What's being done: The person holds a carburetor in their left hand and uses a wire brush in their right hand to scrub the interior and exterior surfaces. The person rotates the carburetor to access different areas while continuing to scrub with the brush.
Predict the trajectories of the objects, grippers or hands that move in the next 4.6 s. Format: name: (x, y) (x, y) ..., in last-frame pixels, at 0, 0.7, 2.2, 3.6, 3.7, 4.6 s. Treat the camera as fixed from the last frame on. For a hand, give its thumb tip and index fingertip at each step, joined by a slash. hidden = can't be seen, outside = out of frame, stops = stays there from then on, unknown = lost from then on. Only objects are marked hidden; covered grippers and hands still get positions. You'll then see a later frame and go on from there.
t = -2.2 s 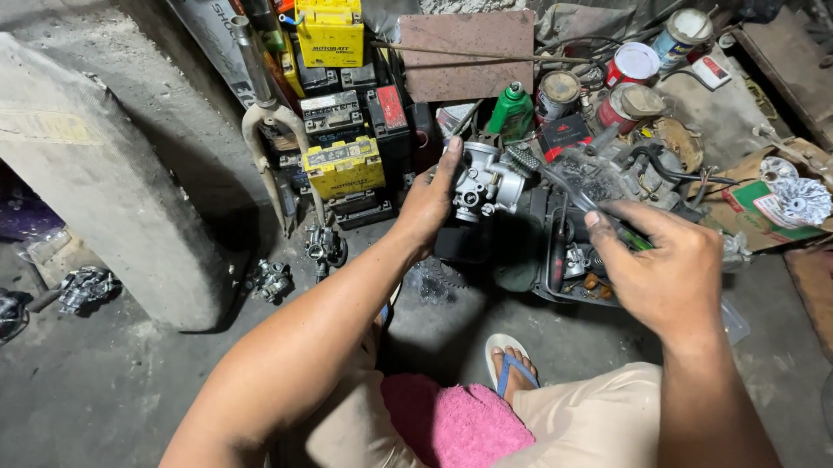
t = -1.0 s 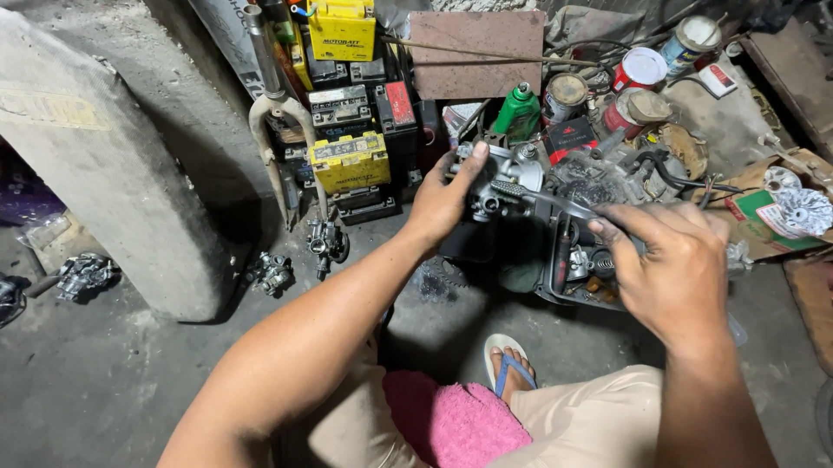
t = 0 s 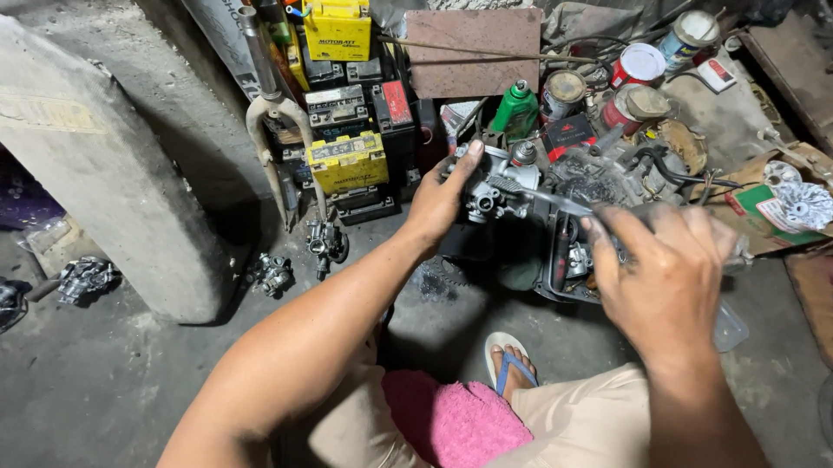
silver metal carburetor: (495, 186) (495, 188) (496, 201) (498, 207) (499, 206) (503, 213)
toothbrush-style brush with green grip: (562, 203) (562, 208) (563, 191) (557, 195) (554, 200) (552, 216)
left hand: (476, 147)/(462, 156) (477, 150)/(460, 158) (474, 149)/(492, 179) (474, 151)/(491, 202) (473, 152)/(490, 206) (484, 160)/(500, 188)

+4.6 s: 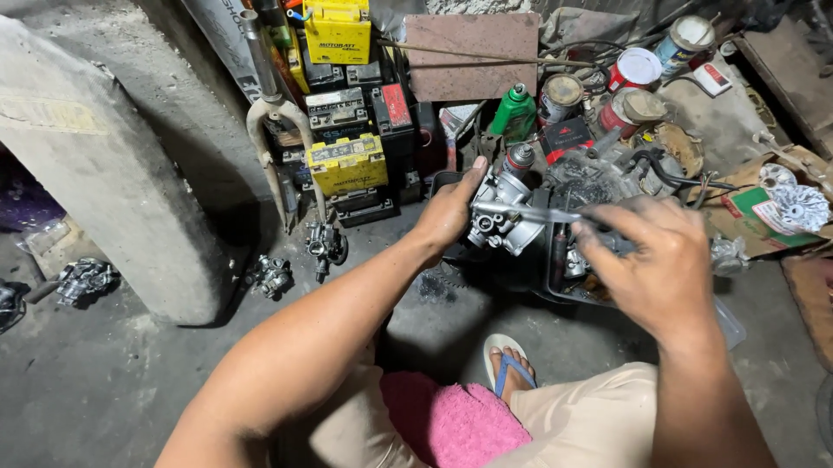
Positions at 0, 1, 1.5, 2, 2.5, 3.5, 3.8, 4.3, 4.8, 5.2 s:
silver metal carburetor: (501, 213) (505, 220) (502, 216) (490, 186) (491, 185) (508, 211) stops
toothbrush-style brush with green grip: (549, 216) (577, 212) (596, 197) (587, 207) (600, 181) (584, 207) (584, 211) (580, 216) stops
left hand: (482, 160)/(498, 189) (489, 163)/(504, 184) (484, 161)/(489, 175) (450, 144)/(469, 172) (449, 143)/(469, 171) (487, 159)/(486, 166) stops
right hand: (580, 231)/(588, 216) (606, 222)/(613, 210) (633, 207)/(640, 198) (617, 220)/(627, 209) (634, 202)/(648, 190) (619, 217)/(627, 208) (615, 223)/(628, 213) (611, 227)/(622, 218) (609, 232)/(616, 220) (610, 234)/(619, 228)

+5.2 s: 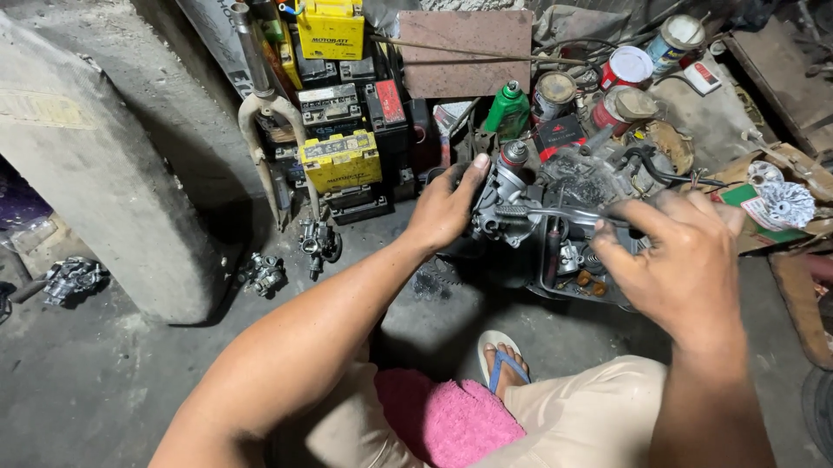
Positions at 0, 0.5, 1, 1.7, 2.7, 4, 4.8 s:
silver metal carburetor: (502, 209) (504, 215) (499, 208) (490, 192) (493, 198) (497, 203) (490, 193)
toothbrush-style brush with green grip: (573, 216) (580, 199) (564, 202) (584, 189) (570, 204) (561, 190) (581, 191)
left hand: (482, 159)/(480, 165) (485, 159)/(483, 168) (473, 154)/(486, 196) (457, 144)/(465, 176) (464, 148)/(467, 161) (469, 150)/(470, 176) (456, 146)/(463, 183)
right hand: (603, 229)/(611, 223) (615, 216)/(616, 206) (593, 224)/(602, 212) (613, 207)/(620, 199) (596, 222)/(607, 206) (589, 208)/(599, 196) (609, 206)/(620, 195)

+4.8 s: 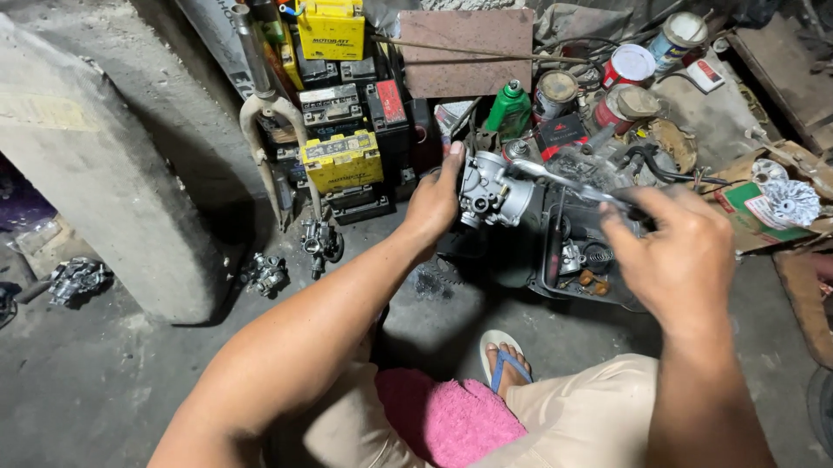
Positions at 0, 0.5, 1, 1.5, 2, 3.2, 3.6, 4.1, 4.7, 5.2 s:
silver metal carburetor: (491, 192) (489, 192) (490, 192) (488, 190) (488, 191) (489, 190) (488, 192) (491, 194) (480, 179) (486, 171)
toothbrush-style brush with green grip: (582, 190) (578, 185) (569, 190) (582, 178) (565, 197) (577, 183) (567, 195) (540, 197) (549, 193) (524, 206)
left hand: (456, 145)/(463, 182) (453, 145)/(464, 176) (456, 144)/(459, 170) (453, 144)/(461, 173) (452, 143)/(456, 172) (453, 143)/(461, 170) (453, 144)/(462, 170) (458, 148)/(464, 160) (445, 132)/(454, 156) (449, 139)/(444, 135)
right hand: (610, 205)/(621, 194) (608, 199)/(617, 189) (595, 205)/(606, 191) (612, 196)/(621, 185) (594, 208)/(604, 199) (604, 198)/(613, 185) (595, 212)/(607, 197) (559, 221)/(564, 209) (570, 216)/(570, 213) (551, 235)/(545, 237)

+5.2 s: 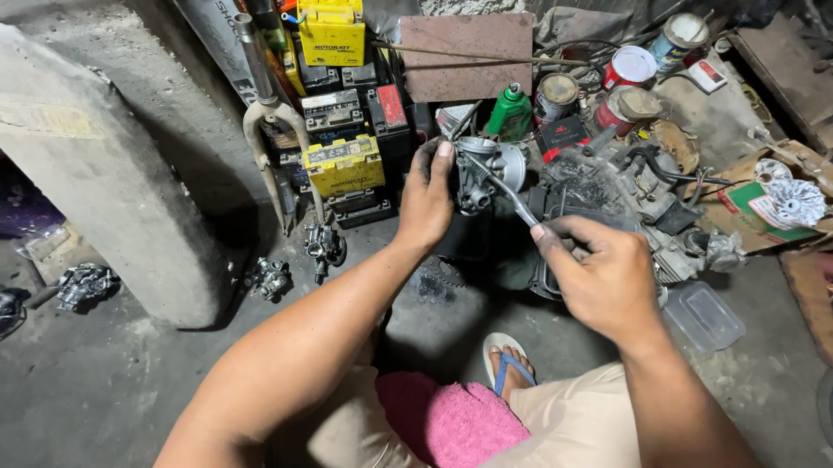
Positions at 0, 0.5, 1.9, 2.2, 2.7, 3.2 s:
silver metal carburetor: (483, 173) (485, 176) (501, 210) (501, 212) (501, 213) (507, 200)
toothbrush-style brush with green grip: (521, 207) (531, 196) (556, 196) (561, 193) (556, 200) (580, 175)
left hand: (446, 141)/(441, 137) (440, 142)/(447, 146) (474, 159)/(466, 163) (475, 161)/(473, 166) (474, 166)/(480, 162) (474, 162)/(484, 162)
right hand: (547, 235)/(542, 237) (555, 222)/(552, 213) (579, 215)/(587, 209) (582, 213)/(590, 207) (576, 219)/(583, 208) (572, 204)/(589, 222)

